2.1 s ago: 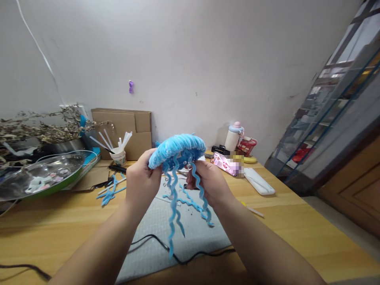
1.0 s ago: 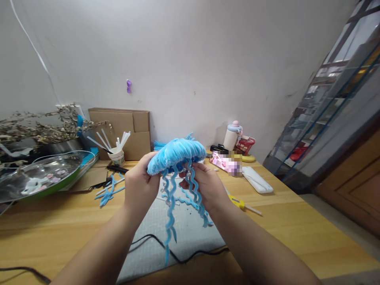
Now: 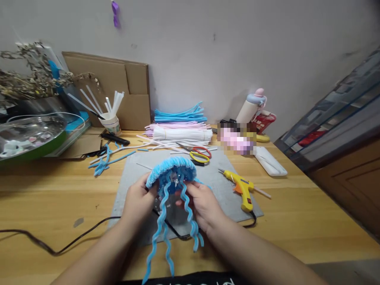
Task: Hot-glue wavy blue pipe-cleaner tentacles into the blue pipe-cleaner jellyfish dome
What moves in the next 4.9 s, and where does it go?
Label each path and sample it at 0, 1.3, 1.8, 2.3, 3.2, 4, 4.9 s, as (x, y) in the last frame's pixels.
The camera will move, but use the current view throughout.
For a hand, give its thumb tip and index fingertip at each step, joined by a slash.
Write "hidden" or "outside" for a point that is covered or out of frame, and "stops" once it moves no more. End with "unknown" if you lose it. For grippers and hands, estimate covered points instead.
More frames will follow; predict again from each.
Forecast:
blue pipe-cleaner jellyfish dome with tentacles: (172, 174) (174, 175) (169, 176) (169, 181) (170, 189) (170, 189) (177, 197)
wavy blue pipe-cleaner tentacle: (206, 190) (206, 190) (206, 190) (206, 190) (199, 178) (205, 164) (209, 175)
right hand: (180, 180)/(180, 185) (185, 181)/(183, 187) (186, 182)/(183, 186) (199, 176)/(198, 178) (212, 188)/(214, 190) (215, 180)/(216, 190) (190, 187)/(187, 178)

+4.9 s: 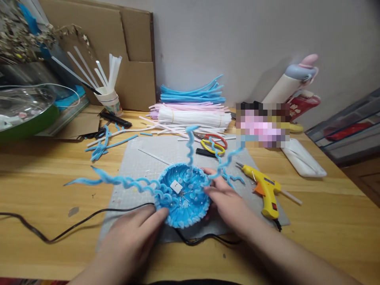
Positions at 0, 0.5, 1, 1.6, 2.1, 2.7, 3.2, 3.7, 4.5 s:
blue pipe-cleaner jellyfish dome with tentacles: (183, 195) (179, 198) (182, 198) (181, 193) (175, 191) (183, 190) (183, 195) stops
left hand: (154, 223)/(167, 214) (152, 189)/(148, 176) (160, 201)/(169, 194) (163, 197)/(171, 201) (161, 191)/(168, 193) (166, 209)/(182, 206) (164, 203)/(172, 204) (169, 202)/(178, 204) (168, 196)/(176, 195)
right hand: (200, 185)/(196, 172) (200, 194)/(199, 176) (200, 195)/(199, 177) (202, 191)/(206, 182) (176, 200)/(169, 195) (184, 211)/(180, 212) (185, 217)/(180, 220) (186, 215)/(182, 220) (193, 208)/(184, 210)

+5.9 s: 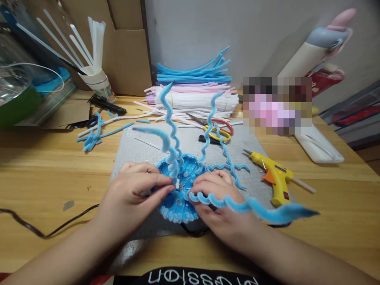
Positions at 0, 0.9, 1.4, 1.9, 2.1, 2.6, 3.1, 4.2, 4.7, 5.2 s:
left hand: (169, 185)/(173, 186) (167, 184)/(171, 187) (166, 184)/(171, 187) (167, 184)/(171, 187) (166, 184)/(171, 187) (167, 184)/(172, 185) (165, 185)/(171, 188) (164, 184)/(171, 187) (162, 192)/(168, 191) (156, 191)/(162, 193)

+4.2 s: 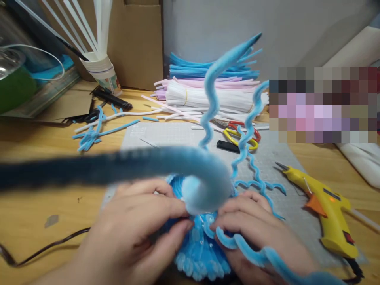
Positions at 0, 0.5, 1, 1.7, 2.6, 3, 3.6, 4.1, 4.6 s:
blue pipe-cleaner jellyfish dome with tentacles: (201, 225) (199, 220) (199, 218) stops
left hand: (176, 212)/(187, 220) (171, 220)/(181, 220) (163, 217)/(171, 223) (160, 214)/(178, 219) (168, 213)/(181, 218) (171, 215)/(182, 222) (173, 217)/(186, 220) (175, 218)/(185, 225) (175, 218)/(186, 227)

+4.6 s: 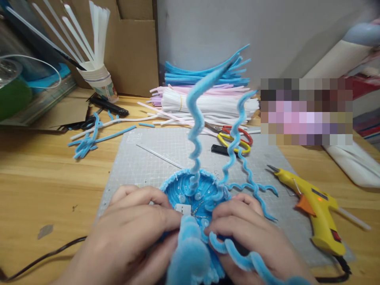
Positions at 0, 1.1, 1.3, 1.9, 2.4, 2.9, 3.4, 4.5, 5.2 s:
left hand: (172, 224)/(182, 233) (172, 223)/(183, 233) (173, 224)/(185, 232) (175, 225)/(186, 232) (174, 225)/(187, 233) (176, 226)/(186, 232) (174, 224)/(186, 231) (175, 226)/(187, 232) (177, 229)/(171, 227)
right hand: (218, 234)/(208, 238) (219, 235)/(208, 239) (217, 236)/(208, 239) (218, 235)/(205, 240) (222, 236)/(207, 240) (220, 234)/(211, 240) (224, 235)/(208, 239) (222, 238)/(207, 238) (214, 245)/(207, 224)

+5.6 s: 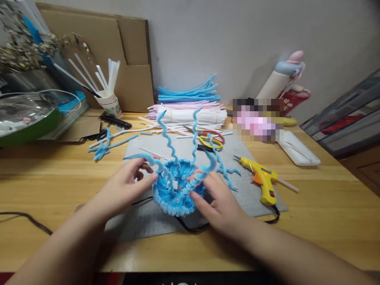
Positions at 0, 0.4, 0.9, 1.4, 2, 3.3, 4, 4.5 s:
blue pipe-cleaner jellyfish dome with tentacles: (178, 188) (179, 187) (175, 177) (175, 177) (177, 171) hidden (175, 171) (182, 175)
wavy blue pipe-cleaner tentacle: (222, 165) (222, 165) (222, 165) (222, 165) (222, 165) (222, 165) (221, 159) (219, 153)
left hand: (160, 175)/(159, 166) (166, 173)/(165, 166) (163, 168)/(162, 160) (162, 168)/(161, 159) (162, 166)/(160, 157) unknown
right hand: (193, 193)/(188, 183) (212, 180)/(202, 178) (194, 184)/(185, 177) (198, 186)/(191, 183) (184, 267)/(173, 260) (218, 182)/(212, 177) (234, 174)/(235, 177) (228, 172)/(227, 171)

